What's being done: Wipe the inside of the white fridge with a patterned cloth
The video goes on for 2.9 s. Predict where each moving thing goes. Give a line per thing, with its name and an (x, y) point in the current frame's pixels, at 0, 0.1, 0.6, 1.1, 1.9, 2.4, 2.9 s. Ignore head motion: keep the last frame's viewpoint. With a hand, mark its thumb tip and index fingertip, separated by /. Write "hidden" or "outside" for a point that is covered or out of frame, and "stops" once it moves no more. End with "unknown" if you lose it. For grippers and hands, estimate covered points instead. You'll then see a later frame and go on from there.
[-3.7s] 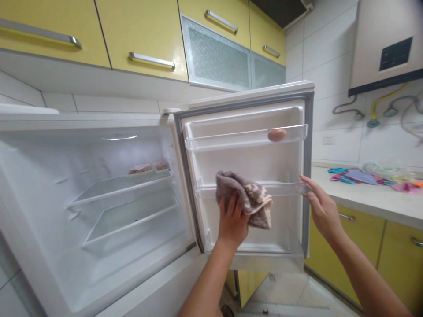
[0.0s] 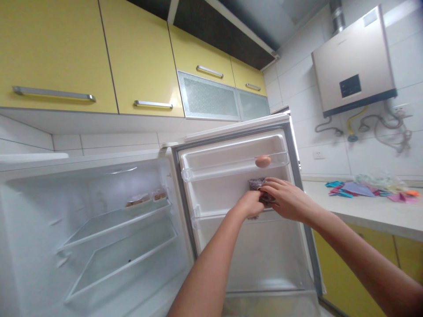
brown patterned cloth: (262, 191) (259, 193) (242, 202) (204, 198) (203, 192) (274, 183) (309, 162)
left hand: (266, 204)/(270, 201) (260, 201)/(263, 200) (232, 197)/(237, 196) (189, 209)/(189, 202) (183, 201)/(177, 189) (193, 189)/(181, 170) (190, 189)/(182, 169)
right hand: (272, 202)/(258, 192) (264, 203)/(253, 193) (241, 203)/(242, 201) (208, 188)/(208, 190) (209, 183)/(209, 181) (280, 171)/(278, 169) (291, 170)/(294, 165)

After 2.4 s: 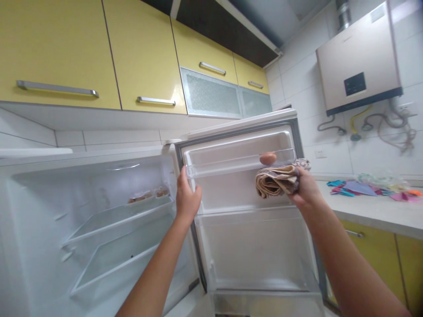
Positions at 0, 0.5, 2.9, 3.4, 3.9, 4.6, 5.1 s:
brown patterned cloth: (279, 180) (315, 159) (243, 156) (248, 152) (182, 154) (223, 157) (245, 153)
left hand: (197, 186)/(185, 167) (194, 186)/(186, 166) (189, 189)/(194, 166) stops
right hand: (285, 168)/(283, 166) (297, 167)/(300, 162) (235, 150)/(246, 156) (243, 147)/(250, 153) (189, 154)/(184, 149) (232, 151)/(227, 154) (254, 147)/(250, 149)

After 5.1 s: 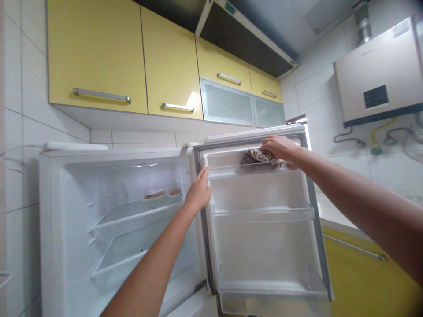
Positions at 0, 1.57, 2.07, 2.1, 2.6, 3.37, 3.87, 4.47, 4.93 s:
brown patterned cloth: (260, 158) (155, 248) (136, 296) (135, 295) (133, 287) (151, 295) (153, 298) (153, 309) (157, 304)
left hand: (206, 188)/(211, 167) (156, 241)/(161, 229) unknown
right hand: (270, 154)/(265, 155) (165, 253)/(158, 238) outside/(137, 300) (135, 316)/(137, 302) (127, 293)/(133, 275) (173, 280)/(173, 280) unknown

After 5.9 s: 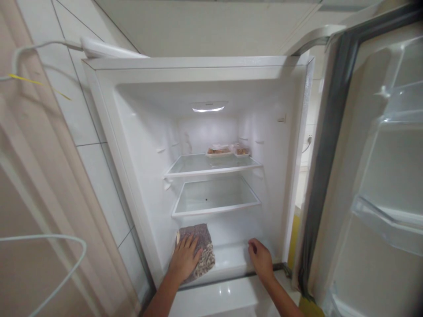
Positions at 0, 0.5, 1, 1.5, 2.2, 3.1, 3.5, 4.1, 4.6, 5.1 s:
brown patterned cloth: (196, 249) (200, 251) (242, 240) (224, 242) (193, 248) (238, 242) (245, 236) (246, 226) (242, 234) (200, 248)
left hand: (201, 248)/(198, 238) (209, 254)/(206, 241) (257, 245)/(251, 232) (232, 248)/(233, 234) (200, 254)/(202, 240) (249, 245)/(246, 233) (258, 239)/(253, 229) (257, 226)/(250, 216) (253, 240)/(248, 229) (205, 255)/(206, 241)
right hand: (252, 246)/(247, 246) (260, 270)/(253, 254) (260, 271)/(259, 252) (266, 274)/(258, 251) (265, 274)/(257, 252) (264, 275)/(258, 251) (264, 273)/(263, 253) (267, 279)/(257, 255) (266, 276)/(258, 255) (267, 276)/(257, 256)

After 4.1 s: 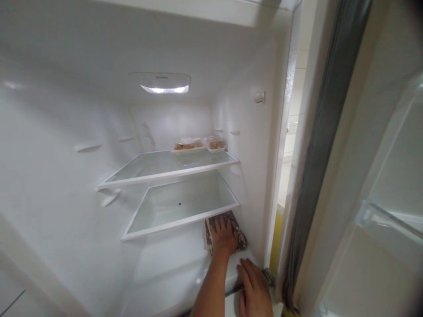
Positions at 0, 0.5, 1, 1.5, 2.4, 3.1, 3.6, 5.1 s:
brown patterned cloth: (225, 232) (220, 244) (167, 275) (181, 269) (216, 229) (168, 225) (219, 217) (208, 250)
left hand: (236, 231)/(229, 219) (232, 250)/(227, 236) (173, 284)/(176, 262) (194, 274)/(193, 256) (227, 231)/(223, 219) (177, 227)/(177, 218) (229, 220)/(225, 210) (222, 255)/(219, 240)

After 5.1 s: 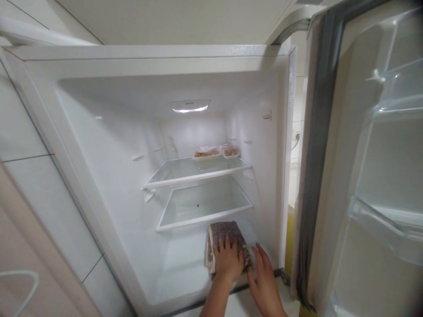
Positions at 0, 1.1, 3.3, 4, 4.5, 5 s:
brown patterned cloth: (226, 247) (236, 258) (258, 228) (259, 231) (251, 223) (259, 236)
left hand: (239, 251)/(236, 239) (187, 266)/(192, 258) stops
right hand: (253, 268)/(252, 249) (233, 267)/(223, 255) (250, 234)/(239, 228) (249, 238)/(236, 230) (243, 227)/(237, 221) (241, 236)/(239, 232)

